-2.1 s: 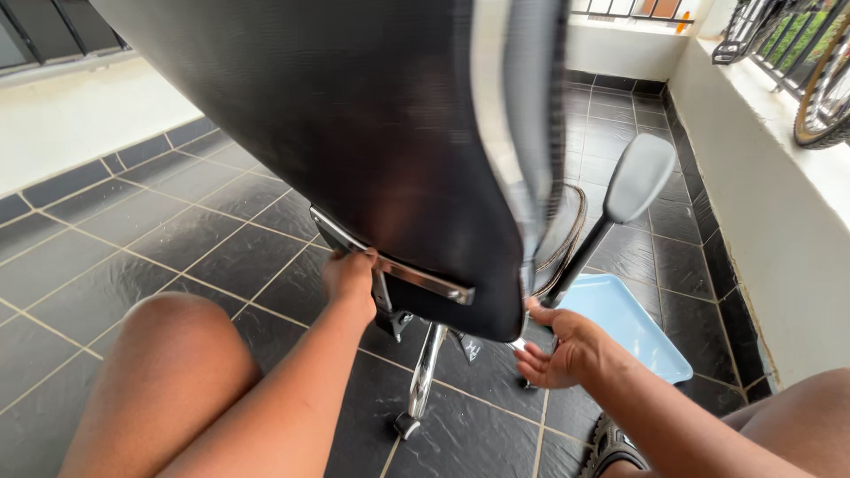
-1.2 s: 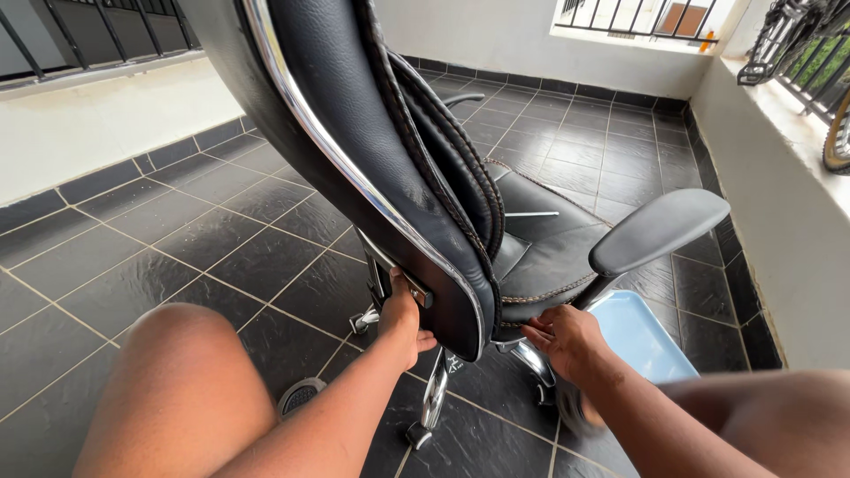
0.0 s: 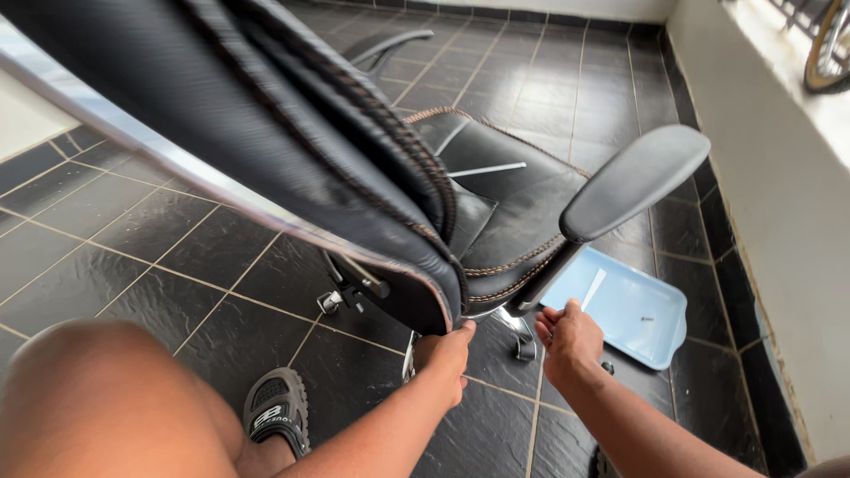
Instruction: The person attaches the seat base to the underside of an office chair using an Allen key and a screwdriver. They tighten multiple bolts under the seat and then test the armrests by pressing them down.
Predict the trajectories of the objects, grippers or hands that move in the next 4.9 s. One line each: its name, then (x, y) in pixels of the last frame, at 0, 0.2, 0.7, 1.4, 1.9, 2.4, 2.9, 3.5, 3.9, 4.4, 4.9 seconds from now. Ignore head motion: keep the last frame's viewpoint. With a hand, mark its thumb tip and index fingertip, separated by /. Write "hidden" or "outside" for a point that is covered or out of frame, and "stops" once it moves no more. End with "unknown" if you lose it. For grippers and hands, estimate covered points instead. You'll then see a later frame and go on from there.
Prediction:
black office chair: (412, 212) (443, 216) (443, 216) (443, 216) (443, 216) (443, 216) (443, 216) (440, 179) (447, 169) (447, 139) (453, 162)
silver Allen key: (591, 291) (603, 327) (569, 333) (525, 383) (506, 397) (510, 370) (516, 334) (515, 317) (548, 330) (560, 348) (538, 290)
green and black screwdriver: (607, 368) (607, 368) (607, 368) (589, 381) (538, 370) (537, 318) (537, 349) (545, 339) (583, 343) (602, 322) (546, 301)
left hand: (474, 329)/(460, 342) (513, 343)/(504, 357) (560, 373)/(566, 376) (523, 402)/(523, 408) (505, 376)/(498, 387) (509, 302)/(504, 310) (500, 328)/(494, 340) (366, 228)/(383, 242) (408, 253)/(435, 282) (450, 292)/(447, 305) (429, 320)/(425, 318)
right hand: (571, 300)/(551, 311) (578, 337)/(571, 333) (564, 344)/(553, 344) (566, 410)/(578, 394) (543, 390)/(548, 372) (517, 306)/(519, 315) (523, 326)/(518, 334) (534, 315)/(524, 317) (567, 328)/(556, 327) (573, 311)/(561, 311) (512, 310)/(504, 299)

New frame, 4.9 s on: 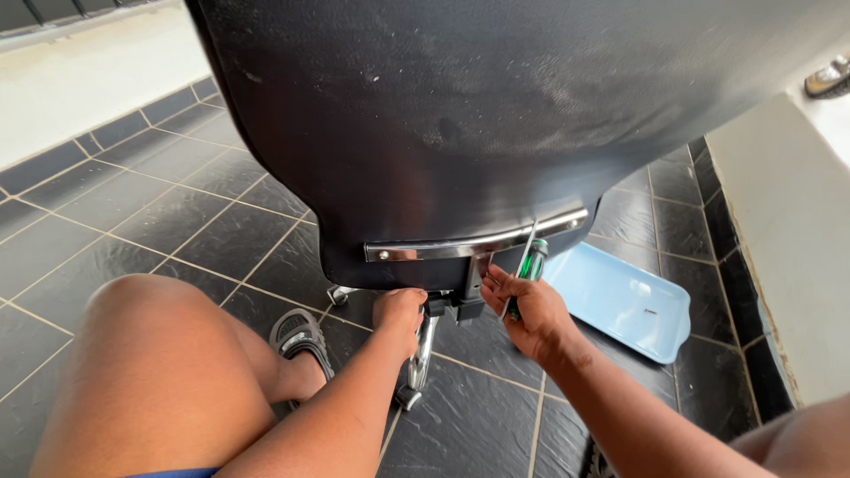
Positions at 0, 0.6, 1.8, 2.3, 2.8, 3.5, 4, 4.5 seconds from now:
black office chair: (452, 146) (460, 202) stops
silver Allen key: (522, 263) (534, 278) (526, 287) (525, 288) (521, 290) (518, 290) stops
green and black screwdriver: (529, 271) (540, 284) (533, 291) (532, 292) (528, 292) (525, 292) stops
left hand: (425, 292)/(421, 290) (436, 297)/(436, 300) (426, 316)/(422, 297) (428, 310)/(421, 303) (419, 315)/(414, 306) (415, 304)/(419, 315) (428, 312)/(417, 299) (419, 303)/(420, 308)
right hand: (499, 279)/(493, 271) (510, 290)/(502, 283) (505, 297)/(496, 288) (505, 296)/(495, 289) (501, 298)/(491, 289) stops

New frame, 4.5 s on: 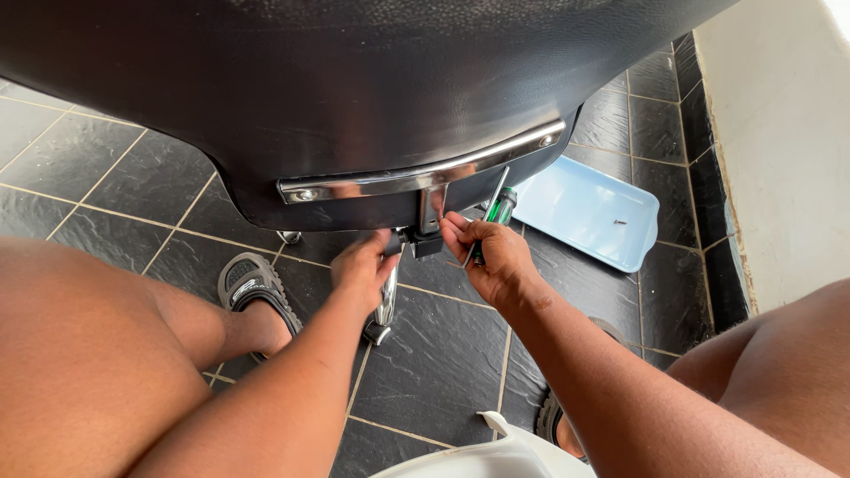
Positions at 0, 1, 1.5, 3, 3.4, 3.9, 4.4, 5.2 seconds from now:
silver Allen key: (489, 211) (487, 220) (485, 225) (475, 233) (473, 232) (476, 235) (473, 230) (469, 230)
green and black screwdriver: (497, 215) (494, 227) (491, 231) (476, 234) (474, 233) (478, 236) (474, 231) (471, 232)
black adjustment knob: (390, 243) (390, 243) (381, 242) (376, 238) stops
left hand: (377, 234)/(380, 239) (375, 233)/(374, 248) (371, 241)/(362, 233) (361, 228)/(359, 227) (361, 229)/(357, 223) (347, 236)/(344, 222) (347, 224)/(347, 231) (362, 221)/(365, 236)
right hand: (470, 226)/(457, 219) (461, 237)/(452, 230) (457, 239)/(456, 231) (451, 253)/(444, 233) stops

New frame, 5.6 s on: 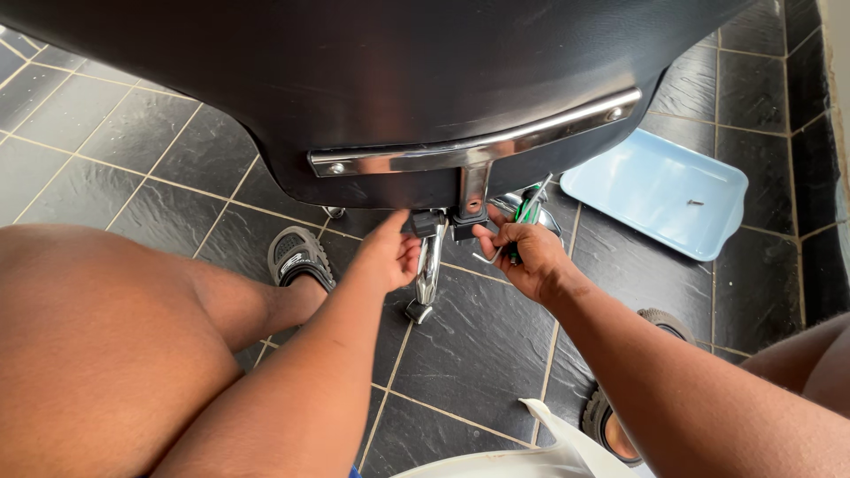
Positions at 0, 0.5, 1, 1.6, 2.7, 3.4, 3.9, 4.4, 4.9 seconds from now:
left hand: (403, 208)/(411, 234) (409, 207)/(416, 227) (413, 216)/(414, 218) (410, 219)/(409, 209) (419, 215)/(424, 233) (406, 218)/(406, 217) (417, 233)/(421, 216) (402, 214)/(410, 216) (402, 213)/(411, 225)

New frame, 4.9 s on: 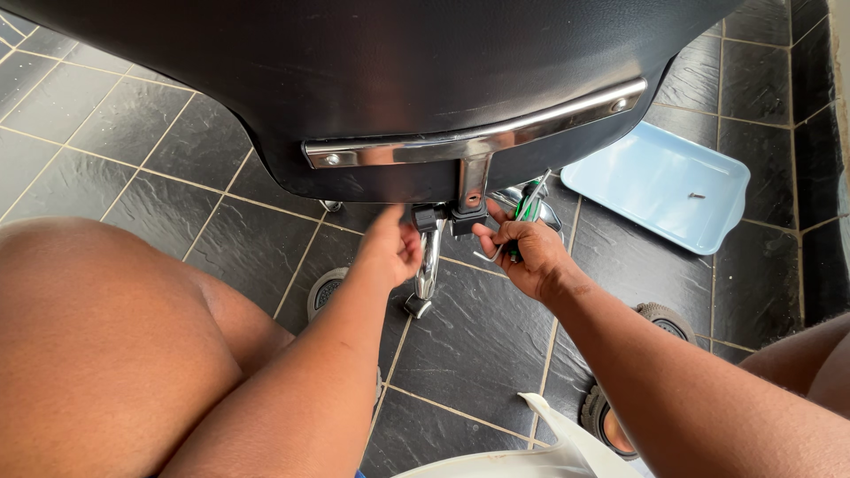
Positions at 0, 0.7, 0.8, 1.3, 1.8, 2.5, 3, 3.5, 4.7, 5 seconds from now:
left hand: (399, 206)/(407, 218) (400, 214)/(398, 195) (398, 207)/(406, 213) (405, 207)/(421, 225) (410, 208)/(416, 221) (415, 209)/(421, 227) (418, 211)/(426, 219) (430, 211)/(433, 206) (422, 198)/(439, 233) (424, 205)/(434, 224)

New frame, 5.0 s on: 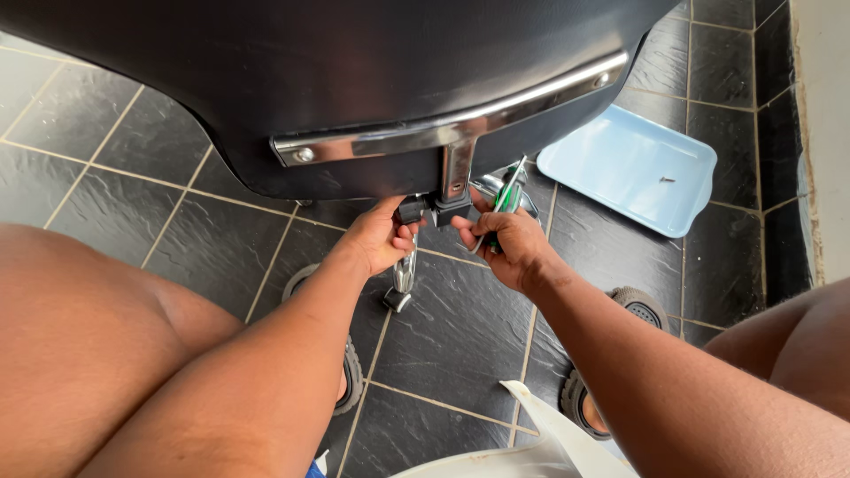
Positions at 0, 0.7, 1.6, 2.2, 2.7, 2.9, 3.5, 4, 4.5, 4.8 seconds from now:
silver Allen key: (502, 199) (502, 199) (502, 196) (496, 197) (493, 204) (490, 203) (479, 212) stops
green and black screwdriver: (506, 202) (506, 200) (507, 198) (500, 200) (497, 205) (492, 204) (483, 213) stops
left hand: (404, 189)/(414, 208) (401, 176)/(409, 217) (408, 185)/(417, 222) (388, 170)/(399, 190) (387, 170)/(413, 210) (384, 172)/(409, 202) (382, 189)/(400, 210) (382, 175)/(405, 207) (376, 184)/(396, 198) (379, 192)/(402, 207)
right hand: (477, 225)/(474, 198) (476, 225)/(473, 194) (474, 224)/(472, 193) (469, 228)/(471, 196) (466, 229)/(467, 198) (464, 230)/(463, 199) (454, 240)/(456, 206) (457, 243)/(457, 215) stops

